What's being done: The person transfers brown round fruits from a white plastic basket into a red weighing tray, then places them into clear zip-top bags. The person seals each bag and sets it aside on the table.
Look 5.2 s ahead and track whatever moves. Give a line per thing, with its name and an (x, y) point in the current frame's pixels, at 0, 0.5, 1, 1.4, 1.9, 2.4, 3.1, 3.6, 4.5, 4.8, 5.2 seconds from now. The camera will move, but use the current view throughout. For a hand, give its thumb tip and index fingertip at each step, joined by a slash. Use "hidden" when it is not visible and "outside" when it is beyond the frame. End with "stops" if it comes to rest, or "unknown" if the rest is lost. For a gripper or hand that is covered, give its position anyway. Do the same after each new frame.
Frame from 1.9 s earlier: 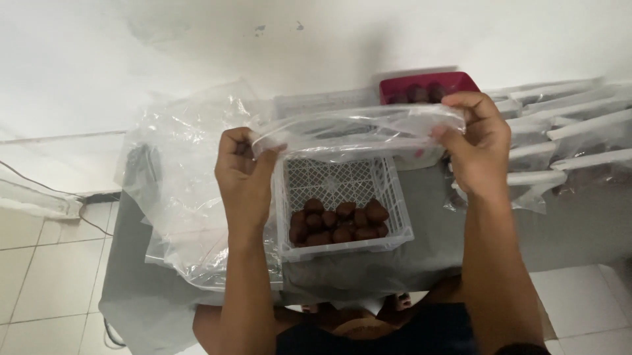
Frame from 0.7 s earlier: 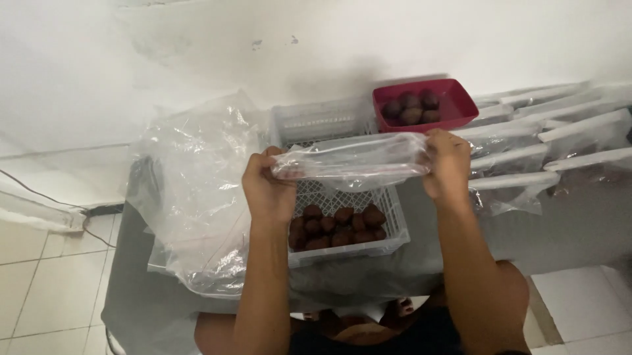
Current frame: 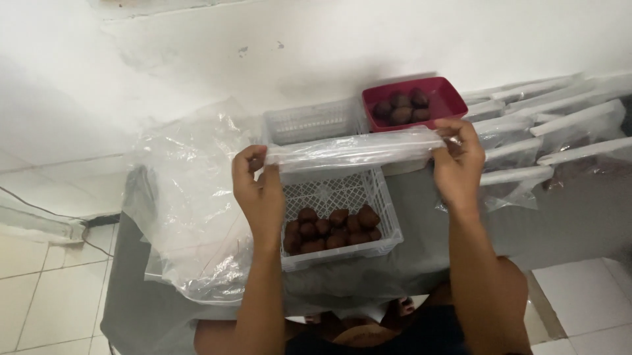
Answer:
clear zip-top bag: (354, 151) (344, 149) (350, 164) (343, 166) (358, 164) (353, 161) (356, 187) (362, 179) (363, 169) (360, 195) (363, 193)
left hand: (274, 166)/(268, 152) (263, 160)/(253, 154) (280, 168)/(274, 166) (253, 170)/(253, 170) (296, 180)/(274, 163) (281, 179)/(273, 167) (289, 191)/(285, 200) (284, 193)/(280, 181) (286, 204)/(280, 195) (294, 203)/(299, 208) (282, 204)/(287, 200)
right hand: (432, 145)/(436, 124) (427, 138)/(432, 126) (415, 138)/(417, 129) (421, 141)/(418, 144) (426, 156)/(431, 135) (425, 152)/(425, 148) (423, 169)/(418, 167) (436, 172)/(442, 164) (438, 175)/(448, 163) (420, 179)/(421, 174) (446, 182)/(439, 183)

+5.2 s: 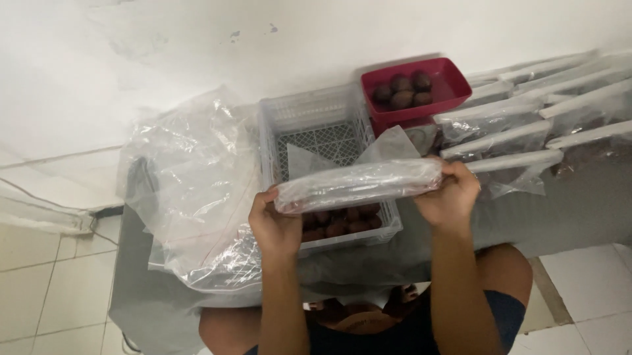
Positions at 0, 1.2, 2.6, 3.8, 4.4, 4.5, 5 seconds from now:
clear zip-top bag: (357, 179) (447, 199) (439, 189) (439, 195) stops
brown round fruit: (423, 99) (423, 99) (423, 99) (421, 103) (469, 153) (449, 183) (408, 216)
left hand: (275, 193)/(280, 188) (338, 194)/(336, 187) (407, 181)/(409, 176) (411, 180)/(408, 181) (407, 177)/(409, 177) (406, 178)/(408, 177) (406, 180)/(405, 182)
right hand: (443, 167)/(437, 168) (497, 191)/(491, 192) (426, 225)/(427, 178) (416, 106)/(424, 100) (453, 169)/(470, 142) (440, 195)/(449, 170) (413, 221)/(405, 210)

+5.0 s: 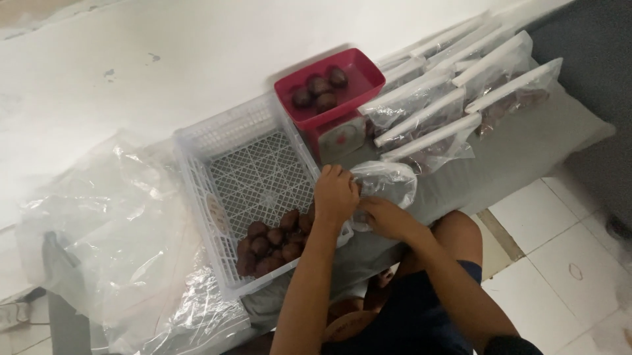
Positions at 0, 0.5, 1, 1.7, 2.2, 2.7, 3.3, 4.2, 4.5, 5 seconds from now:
brown round fruit: (361, 213) hidden hidden hidden hidden hidden (368, 194) stops
brown round fruit: (326, 102) (326, 102) (326, 102) (333, 96) (381, 97) (383, 191) (374, 203) stops
brown round fruit: (318, 85) (318, 85) (318, 85) (318, 85) (318, 85) (318, 85) (318, 85) (318, 91) (340, 56) (397, 188)
right hand: (367, 217)/(357, 208) (378, 188)/(375, 175) (325, 101)/(334, 92) (331, 92)/(334, 86) (384, 80)/(371, 79) (382, 200)/(382, 175) (373, 184)/(370, 177) (322, 100)/(318, 82) (330, 85)/(334, 53) (390, 197)/(387, 175)

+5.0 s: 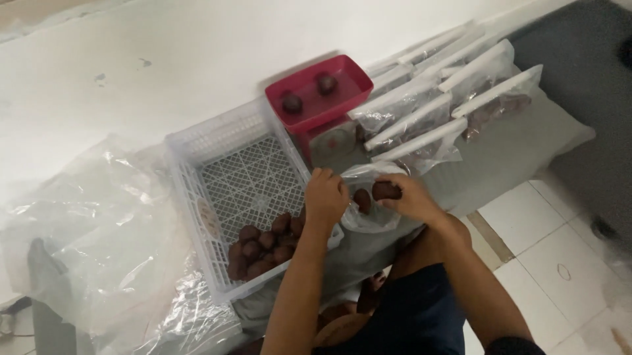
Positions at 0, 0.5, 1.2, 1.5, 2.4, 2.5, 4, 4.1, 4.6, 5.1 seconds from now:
brown round fruit: (386, 190) (374, 191) stops
brown round fruit: (327, 84) (327, 84) (326, 82) (327, 83) (376, 203) (370, 204) (369, 212) stops
brown round fruit: (291, 103) (291, 103) (291, 103) (291, 103) (291, 103) (291, 103) (362, 106) (384, 140) (379, 189) (381, 186)
right hand: (380, 199)/(377, 178) (385, 193)/(375, 186) (327, 90)/(329, 73) (326, 87)/(326, 78) (380, 209)/(377, 193) (381, 210)/(378, 196) (353, 109)/(346, 92) (374, 142)/(371, 131) (380, 199)/(386, 182) (391, 192)/(396, 182)

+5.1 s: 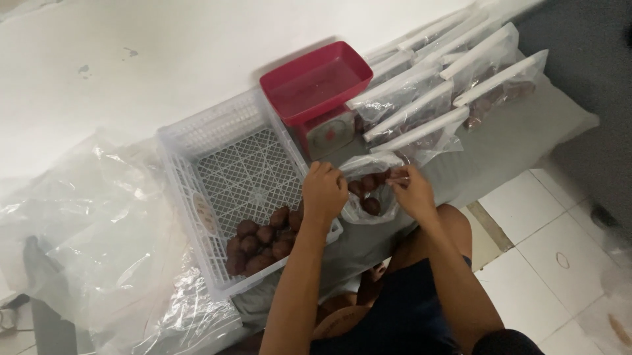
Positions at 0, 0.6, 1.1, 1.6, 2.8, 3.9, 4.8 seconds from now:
clear zip-top bag: (372, 189) (376, 193) (384, 189) (383, 183) (380, 174) (382, 173) (392, 164)
brown round fruit: (382, 178) (383, 194) (382, 189) (387, 189) hidden hidden hidden
left hand: (338, 176)/(339, 181) (342, 198)/(336, 171) (352, 186)/(330, 167) (330, 171)/(325, 168) (331, 168)/(327, 163) (324, 156)/(321, 152) (336, 151)/(339, 145)
right hand: (392, 185)/(398, 174) (407, 171)/(412, 167) (426, 171)/(425, 165) (429, 170)/(425, 163) (437, 163)/(438, 155) (460, 153)/(458, 143) (459, 137)/(451, 130)

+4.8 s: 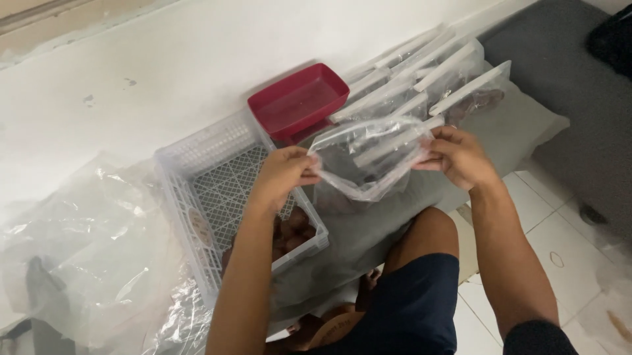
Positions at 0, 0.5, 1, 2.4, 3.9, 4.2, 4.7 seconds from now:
clear zip-top bag: (367, 170) (358, 169) (366, 167) (367, 165) (358, 161) stops
left hand: (314, 160)/(317, 156) (298, 155)/(294, 151) (305, 152)/(307, 152) (282, 155)/(296, 152) (278, 137)/(286, 139) (267, 144)/(280, 135) (278, 140)/(282, 141)
right hand: (426, 142)/(419, 136) (436, 141)/(436, 134) (452, 137)/(438, 132) (462, 123)/(459, 117) (455, 137)/(448, 129) (458, 134)/(456, 124) (454, 137)/(446, 125)

